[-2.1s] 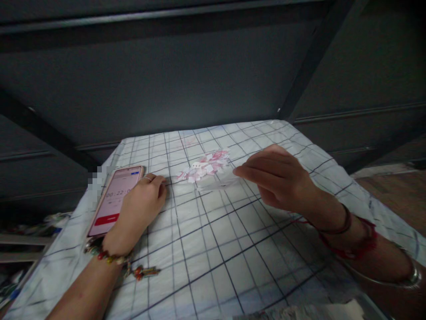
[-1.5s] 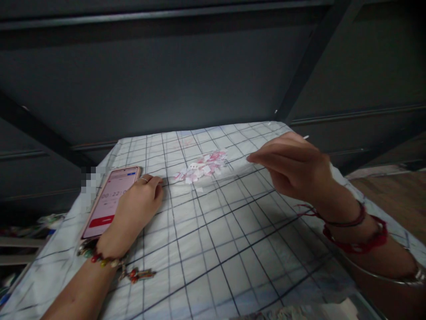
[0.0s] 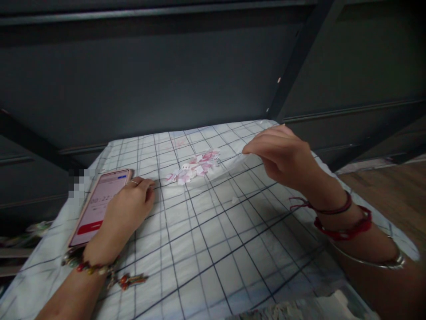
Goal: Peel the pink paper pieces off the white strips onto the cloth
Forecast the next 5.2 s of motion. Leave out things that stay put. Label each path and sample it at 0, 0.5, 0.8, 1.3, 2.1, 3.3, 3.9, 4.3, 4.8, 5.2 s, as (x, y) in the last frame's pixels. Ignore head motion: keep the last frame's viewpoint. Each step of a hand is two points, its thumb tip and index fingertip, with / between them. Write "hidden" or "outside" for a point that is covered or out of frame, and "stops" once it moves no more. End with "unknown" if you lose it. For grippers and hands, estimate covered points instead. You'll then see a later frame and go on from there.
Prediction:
white feather: (231, 164) (227, 162) (228, 162) (234, 166) (245, 167) (225, 172) (223, 172) (225, 170) (233, 170) (240, 174)
white paper scrap: hidden hidden (214, 178) (214, 178) (226, 190) (231, 200) stops
white paper scrap: hidden hidden hidden hidden hidden (203, 177) (203, 177) (204, 178) (209, 185) (211, 191)
right hand: (262, 151)/(241, 158) (259, 156)/(233, 155) (262, 156)/(233, 155) (265, 155)/(238, 159) (266, 155)/(240, 159) (251, 160)/(234, 166) (252, 162)/(233, 167) (251, 161)/(233, 165) (257, 159)/(236, 165) (259, 161)/(240, 167)

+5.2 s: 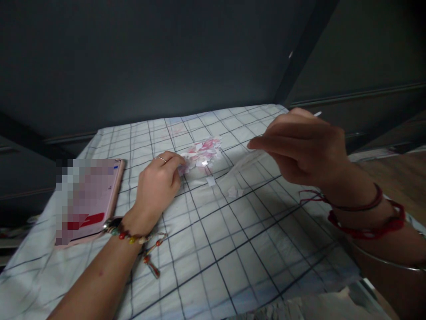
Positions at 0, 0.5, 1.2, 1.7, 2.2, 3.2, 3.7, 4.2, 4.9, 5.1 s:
white feather: (246, 161) (245, 157) (228, 162) (254, 163) (228, 153) (230, 160) (232, 156) (247, 158) (246, 160) (235, 156)
white paper scrap: (211, 181) (202, 177) (208, 177) (233, 195) stops
right hand: (269, 144)/(246, 151) (271, 141)/(250, 151) (256, 146)/(237, 155) (272, 141)/(256, 155) (256, 141)/(237, 145) (261, 145)/(240, 154) (265, 141)/(243, 148) (278, 140)/(253, 148) (271, 141)/(251, 149) (264, 143)/(242, 149)

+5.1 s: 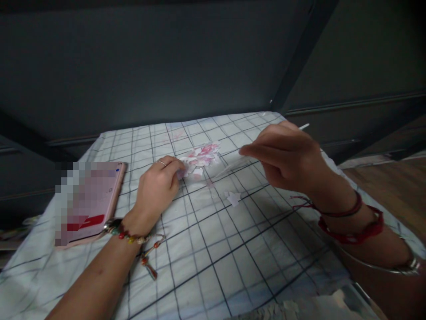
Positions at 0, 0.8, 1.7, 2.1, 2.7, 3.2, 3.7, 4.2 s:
white feather: (234, 162) (227, 164) (227, 173) (232, 175) (222, 164) (230, 157) (227, 161) (242, 158)
round pink paper piece: (197, 178) (212, 193) (205, 200) (203, 200) (197, 204) stops
white paper strip: hidden hidden hidden hidden (198, 173) (204, 176) (206, 177) (221, 174)
right hand: (262, 151)/(241, 156) (255, 153)/(231, 158) (253, 157)/(231, 164) (258, 159)/(236, 169) (252, 152)/(231, 158) (260, 147)/(235, 153) (254, 150)/(232, 156) (271, 144)/(248, 151)

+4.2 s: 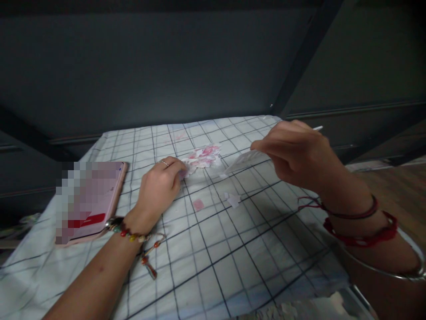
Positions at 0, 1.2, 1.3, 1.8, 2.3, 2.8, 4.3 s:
white feather: (245, 160) (246, 158) (235, 162) (245, 158) (251, 162) (251, 163) (231, 160)
white paper strip: (223, 175) (209, 185) (209, 185) (214, 188) (237, 205) stops
right hand: (274, 147)/(251, 153) (274, 147)/(255, 157) (266, 150)/(245, 159) (275, 146)/(252, 153) (281, 146)/(258, 156) (277, 148)/(252, 157) (264, 151)/(240, 156)

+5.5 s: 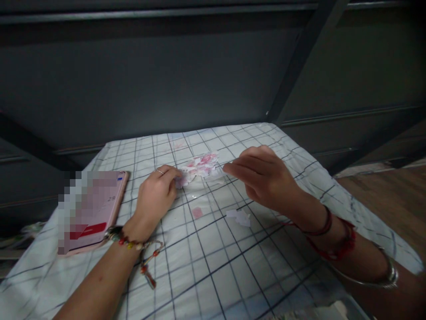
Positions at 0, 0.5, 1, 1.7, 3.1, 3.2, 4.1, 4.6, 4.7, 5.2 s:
white feather: (216, 176) (211, 180) (209, 182) (214, 179) (210, 179) (210, 181) (226, 171) stops
right hand: (241, 169)/(222, 174) (238, 171)/(220, 175) (231, 174)/(218, 178) (240, 171)/(223, 177) (234, 172)/(219, 176) (234, 173)/(219, 178) (254, 162)/(233, 164) (255, 163)/(234, 165) (256, 162)/(236, 165) (254, 163)/(232, 168)

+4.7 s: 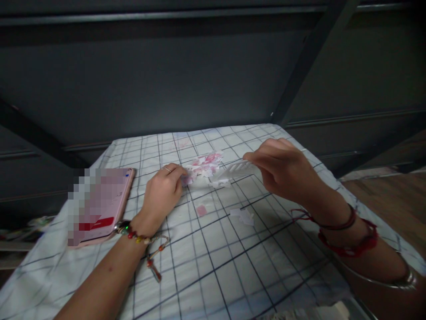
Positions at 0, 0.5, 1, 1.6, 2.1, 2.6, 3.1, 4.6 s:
white feather: (236, 170) (234, 171) (243, 169) (250, 171) (251, 167) (259, 179) (260, 177) (261, 172)
right hand: (263, 162)/(243, 164) (261, 163)/(239, 167) (267, 157)/(247, 163) (272, 157)/(257, 168) (275, 158)/(259, 166) (276, 163)/(264, 175) (278, 162)/(264, 174) (289, 161)/(267, 168)

